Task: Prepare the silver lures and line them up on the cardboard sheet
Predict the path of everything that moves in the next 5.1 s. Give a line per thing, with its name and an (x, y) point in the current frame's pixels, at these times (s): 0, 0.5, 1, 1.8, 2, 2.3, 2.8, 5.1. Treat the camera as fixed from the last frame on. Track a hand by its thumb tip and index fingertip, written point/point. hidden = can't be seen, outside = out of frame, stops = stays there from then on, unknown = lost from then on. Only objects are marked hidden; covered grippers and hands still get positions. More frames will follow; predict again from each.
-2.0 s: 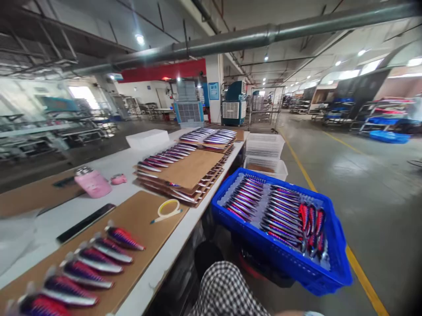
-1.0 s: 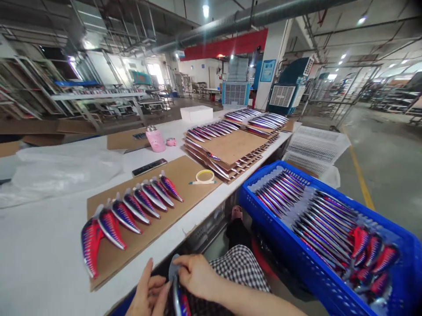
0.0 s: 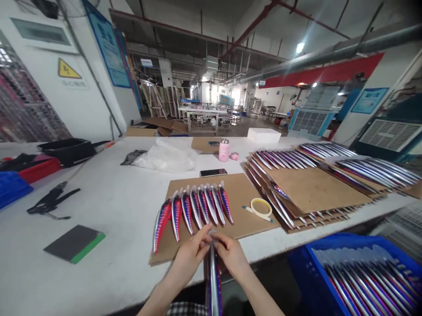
silver, purple and red fishing lure: (214, 281) (212, 279) (215, 280) (213, 284) (213, 285) (214, 283) (213, 281) (225, 199)
left hand: (204, 247)/(211, 227) (205, 247)/(213, 228) (208, 245)/(212, 248) (207, 246)/(210, 248) (206, 247)/(209, 248) (203, 248)/(207, 243) (206, 247)/(209, 252) unknown
right hand: (216, 245)/(208, 239) (217, 246)/(211, 252) (217, 245)/(214, 251) (217, 247)/(212, 254) (215, 247)/(211, 252) (217, 247)/(212, 252) (217, 248)/(211, 252) (232, 206)/(225, 192)

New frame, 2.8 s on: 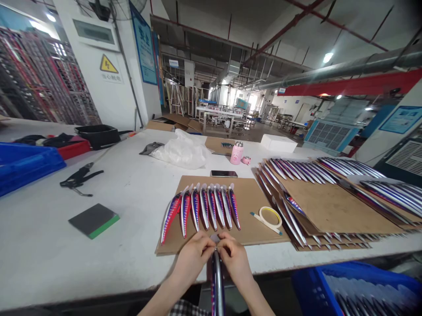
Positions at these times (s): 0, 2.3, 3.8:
silver, purple and red fishing lure: (218, 283) (237, 203) (241, 208)
roll of masking tape: (270, 217) (270, 217) (252, 270)
right hand: (222, 249)/(216, 252) (241, 209)/(236, 195) (248, 275)/(238, 278)

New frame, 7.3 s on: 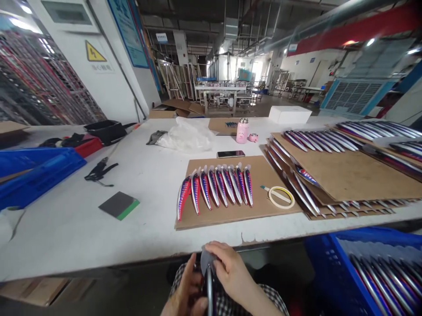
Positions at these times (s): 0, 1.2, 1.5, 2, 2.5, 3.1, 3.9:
left hand: (197, 288)/(190, 255) (202, 263)/(205, 252) (202, 266)/(207, 267) (202, 262)/(203, 271) (199, 260)/(205, 266) (201, 263)/(205, 268) (201, 264)/(203, 271)
right hand: (218, 263)/(203, 251) (214, 259)/(209, 267) (215, 259)/(211, 268) (214, 260)/(210, 268) (214, 260)/(209, 267) (215, 261)/(207, 262) (214, 263)/(208, 267)

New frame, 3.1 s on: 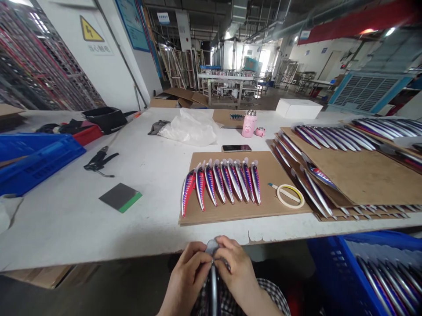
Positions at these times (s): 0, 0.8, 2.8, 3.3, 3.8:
silver, purple and red fishing lure: (214, 288) (213, 289) (267, 184) stops
roll of masking tape: (290, 196) (290, 196) (290, 193) (250, 255) (272, 259)
right hand: (220, 259)/(212, 260) (219, 261)/(214, 266) (289, 205)/(283, 205) (250, 277)/(243, 272) (262, 259)/(250, 264)

